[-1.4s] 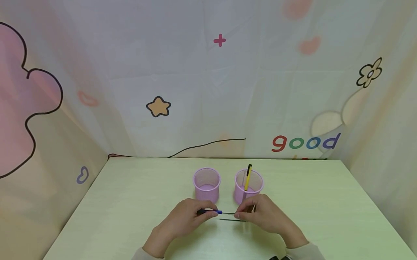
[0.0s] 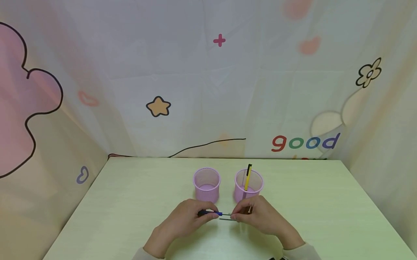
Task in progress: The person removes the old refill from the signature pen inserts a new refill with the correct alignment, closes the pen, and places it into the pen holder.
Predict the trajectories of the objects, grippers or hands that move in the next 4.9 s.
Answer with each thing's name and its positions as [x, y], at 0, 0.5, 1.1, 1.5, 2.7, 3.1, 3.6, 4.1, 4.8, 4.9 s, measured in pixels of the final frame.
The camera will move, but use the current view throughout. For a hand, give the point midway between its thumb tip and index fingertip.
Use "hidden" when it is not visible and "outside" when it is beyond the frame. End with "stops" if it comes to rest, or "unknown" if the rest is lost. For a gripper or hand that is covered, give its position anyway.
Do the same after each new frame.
right hand: [233, 212] [231, 214] [229, 215] [229, 216] [238, 205] [241, 205] [245, 206] [248, 208] stops

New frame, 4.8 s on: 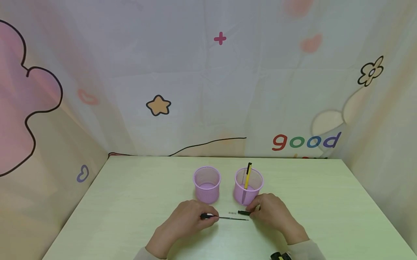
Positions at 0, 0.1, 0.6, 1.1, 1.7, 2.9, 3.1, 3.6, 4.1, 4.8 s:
right hand: [249, 207] [249, 208] [249, 208] [249, 208] [250, 207] [237, 206] [236, 206] stops

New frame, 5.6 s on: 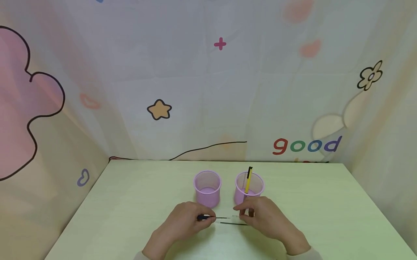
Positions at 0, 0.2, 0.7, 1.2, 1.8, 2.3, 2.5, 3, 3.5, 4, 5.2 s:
small metal spring: [236, 217] [235, 217] [234, 217] [233, 218] [230, 219] stops
right hand: [238, 208] [238, 209] [236, 209] [234, 209] [231, 210] [230, 211] [230, 211] [229, 211] [230, 210] [230, 209] [254, 214]

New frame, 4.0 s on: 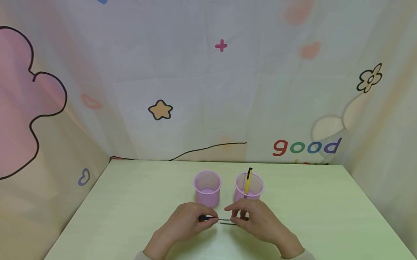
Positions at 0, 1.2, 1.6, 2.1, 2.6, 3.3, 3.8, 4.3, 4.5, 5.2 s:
black pen tip section: hidden [248, 219] [248, 219] [247, 219] [249, 218] [242, 220] [240, 221] stops
right hand: [230, 209] [253, 214] [252, 215] [253, 215] [254, 214] [247, 216] stops

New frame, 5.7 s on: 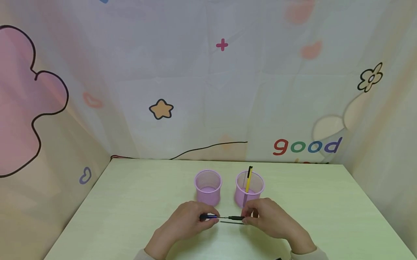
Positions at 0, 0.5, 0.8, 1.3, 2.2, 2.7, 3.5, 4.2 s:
black pen tip section: [237, 218] [233, 217] [230, 217] [227, 217] stops
right hand: [242, 214] [239, 213] [236, 213] [234, 213] [232, 212] [231, 212] [232, 214] [232, 216]

